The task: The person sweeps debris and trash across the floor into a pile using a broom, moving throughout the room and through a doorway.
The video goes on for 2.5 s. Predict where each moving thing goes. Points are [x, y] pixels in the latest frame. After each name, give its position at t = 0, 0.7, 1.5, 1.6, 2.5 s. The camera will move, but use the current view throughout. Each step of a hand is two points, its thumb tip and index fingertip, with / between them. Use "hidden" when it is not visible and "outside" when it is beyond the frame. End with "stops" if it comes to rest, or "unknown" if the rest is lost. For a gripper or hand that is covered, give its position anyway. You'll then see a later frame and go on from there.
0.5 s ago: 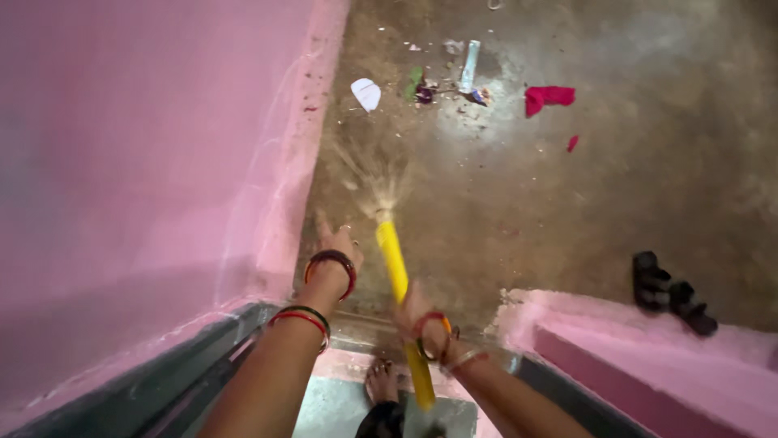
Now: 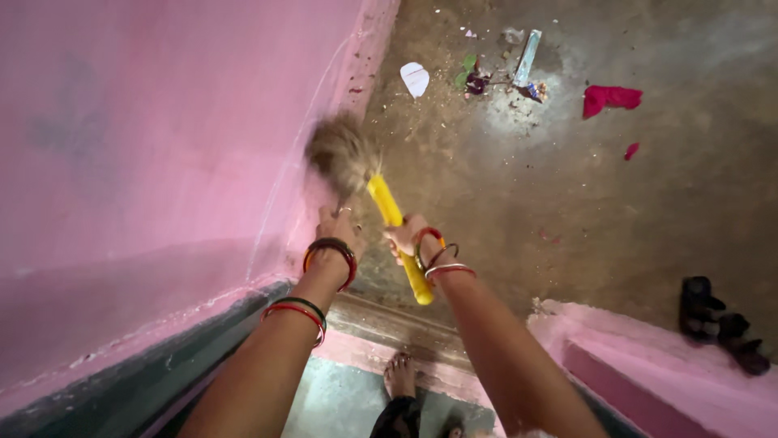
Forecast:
grass broom with yellow handle: [381, 195] [481, 198] [546, 229] [583, 258] [634, 348]
left hand: [355, 236]/[351, 207] [422, 250]/[415, 209] [495, 260]/[487, 247] [490, 267]/[483, 254] [583, 259]/[580, 248]
right hand: [384, 233]/[388, 239] [474, 250]/[478, 253] [518, 272]/[518, 277] [530, 290]/[532, 295] [601, 323]/[598, 327]

